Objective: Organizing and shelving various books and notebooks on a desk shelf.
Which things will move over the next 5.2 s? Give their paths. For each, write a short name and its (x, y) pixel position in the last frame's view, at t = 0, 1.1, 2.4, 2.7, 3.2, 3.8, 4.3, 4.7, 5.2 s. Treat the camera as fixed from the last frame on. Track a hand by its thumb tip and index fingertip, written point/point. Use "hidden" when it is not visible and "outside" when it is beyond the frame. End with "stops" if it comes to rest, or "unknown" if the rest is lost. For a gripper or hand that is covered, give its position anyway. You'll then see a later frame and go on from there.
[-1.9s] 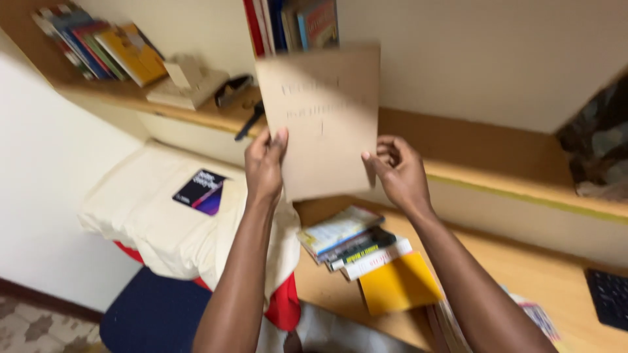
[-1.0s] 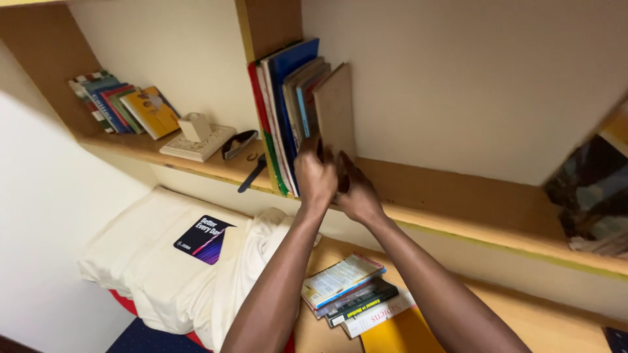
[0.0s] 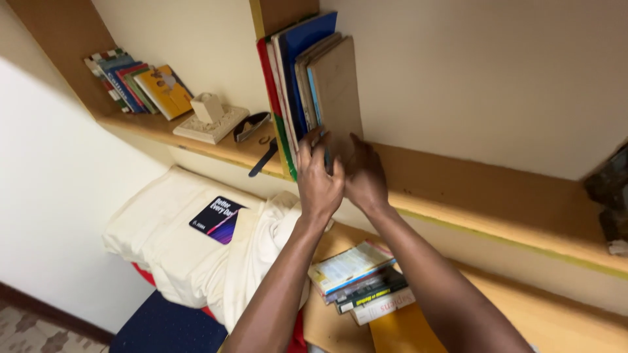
brown paper-covered notebook: (339, 100) (338, 140) stops
left hand: (335, 158)/(329, 133) (379, 169)/(374, 168) outside outside outside outside (563, 341)/(572, 331) (603, 259)/(607, 241) (620, 254)/(596, 185)
right hand: (338, 162)/(353, 133) (465, 190)/(469, 191) outside outside outside outside outside outside outside

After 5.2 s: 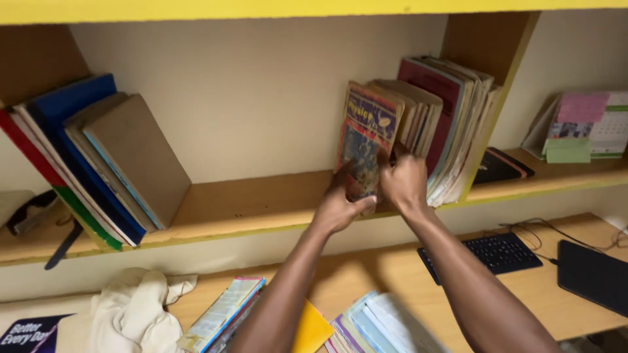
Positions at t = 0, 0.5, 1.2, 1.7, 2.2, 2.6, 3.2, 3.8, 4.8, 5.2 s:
red and purple Physics textbook: (365, 145) (363, 140) (365, 139) (365, 146) (358, 198) stops
white coverless textbook: (400, 326) (400, 326) (400, 326) (400, 326) (400, 326) (400, 326) (391, 322) (396, 324) (393, 290) (390, 277)
left hand: (374, 198)/(352, 163) (374, 194)/(353, 158) (380, 190)/(369, 157) (372, 185)/(348, 160) (383, 242)/(376, 229) (362, 293)/(359, 283) (358, 326)/(342, 315) (359, 329)/(346, 315) (381, 285)/(379, 274) (371, 259)/(373, 248)
right hand: (380, 150)/(387, 162) (387, 168)/(390, 142) (387, 172)/(402, 131) (405, 187)/(420, 159) (422, 242)/(427, 219) (396, 307)/(406, 299) outside/(389, 321) (391, 339)/(395, 327) (420, 285)/(421, 267) (410, 276)/(423, 241)

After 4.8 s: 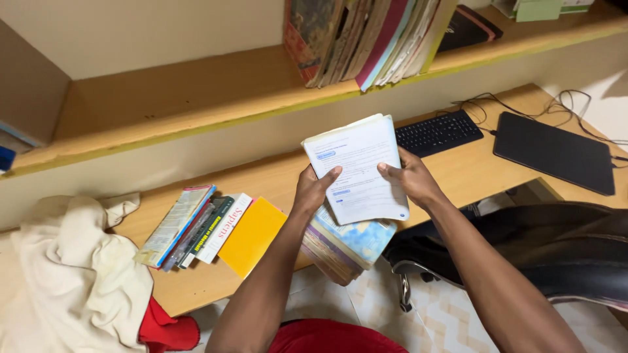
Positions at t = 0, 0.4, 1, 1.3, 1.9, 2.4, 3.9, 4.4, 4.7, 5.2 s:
white coverless textbook: (357, 171) (357, 156) (349, 118) (325, 40) outside outside outside stops
blue Masomo ya Msingi textbook: (361, 235) (361, 235) (361, 235) (361, 235) (361, 235) (361, 235) (361, 235) (361, 235) (325, 214) (331, 206)
left hand: (339, 169)/(336, 159) (327, 144)/(328, 133) (316, 133)/(313, 114) (294, 113)/(293, 99) (270, 52)/(232, 26) (309, 83)/(269, 26) (280, 52)/(264, 48) (300, 161)/(297, 178) (304, 218)/(299, 217) (305, 226)/(299, 222)
right hand: (378, 164)/(378, 146) (370, 156)/(383, 117) (374, 98)/(378, 79) (378, 38)/(380, 24) outside/(333, 14) outside (333, 40)/(335, 36) (325, 186)/(330, 179) (319, 244)/(330, 202) (318, 241)/(332, 206)

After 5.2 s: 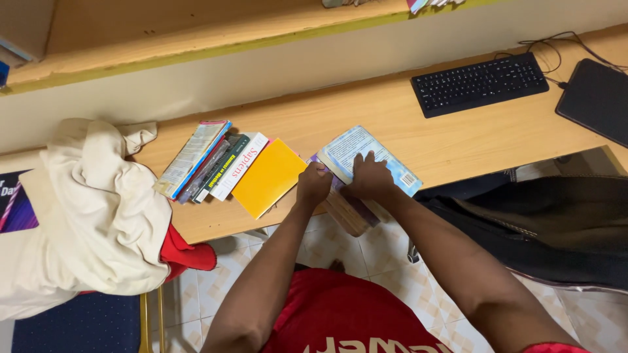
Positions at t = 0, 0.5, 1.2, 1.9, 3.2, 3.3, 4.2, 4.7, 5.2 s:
blue Masomo ya Msingi textbook: (371, 165) (366, 154) (396, 152) hidden hidden outside outside outside outside
yellow and purple textbook: (358, 203) (358, 203) (358, 203) (358, 203) (358, 203) (358, 203) (358, 203) (358, 203) (356, 177)
left hand: (329, 173)/(323, 168) (334, 173)/(325, 169) (346, 124)/(346, 116) outside outside outside outside outside/(332, 2) (323, 159)/(318, 157)
right hand: (341, 192)/(361, 156) (368, 165)/(376, 161) (409, 106)/(401, 103) outside outside outside outside outside (348, 166)/(360, 151)

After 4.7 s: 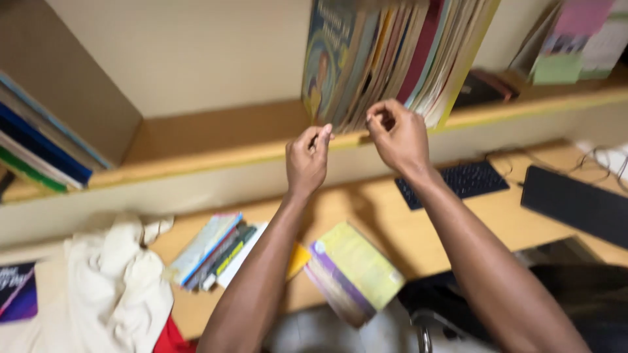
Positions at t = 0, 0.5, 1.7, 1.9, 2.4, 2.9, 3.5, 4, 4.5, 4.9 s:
yellow and purple textbook: (356, 268) (354, 270) (356, 271) (357, 269) (352, 245) (353, 229) (364, 180) (331, 74) (321, 67) (320, 68)
left hand: (327, 131)/(328, 142) (325, 254)/(320, 253) (338, 276)/(333, 279) (334, 271)/(336, 281) (332, 250)/(335, 243) (350, 232)/(351, 228) (374, 238)/(358, 185) (327, 152)/(301, 112) (331, 115)/(304, 99) (333, 125)/(302, 95)
right hand: (371, 118)/(371, 119) (347, 260)/(358, 246) (365, 258)/(370, 257) (366, 255)/(369, 254) (369, 231)/(370, 235) (347, 214)/(371, 200) (382, 180)/(392, 178) (349, 88)/(356, 95) (328, 70)/(356, 20) (327, 67)/(339, 5)

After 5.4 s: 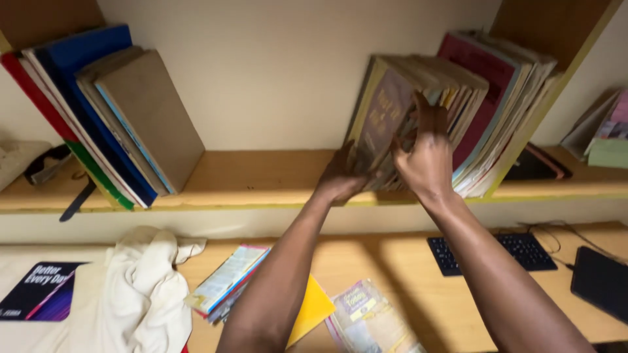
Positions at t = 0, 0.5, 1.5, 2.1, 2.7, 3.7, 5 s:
yellow and purple textbook: (381, 118) (386, 120) (359, 157) stops
colorful book with bright blue spine: (228, 278) (228, 278) (228, 278) (228, 278) (225, 285) (182, 281) (87, 138)
left hand: (380, 177)/(351, 139) (384, 172)/(363, 152) (335, 165)/(328, 157) (212, 261)/(225, 266) (232, 310)/(217, 294) (129, 289)/(138, 284) (74, 161)/(70, 156)
right hand: (403, 141)/(419, 92) (408, 158)/(417, 108) (422, 197)/(425, 182) (303, 249)/(298, 245) (261, 286)/(259, 282) (218, 287)/(232, 267) (125, 230)/(133, 189)

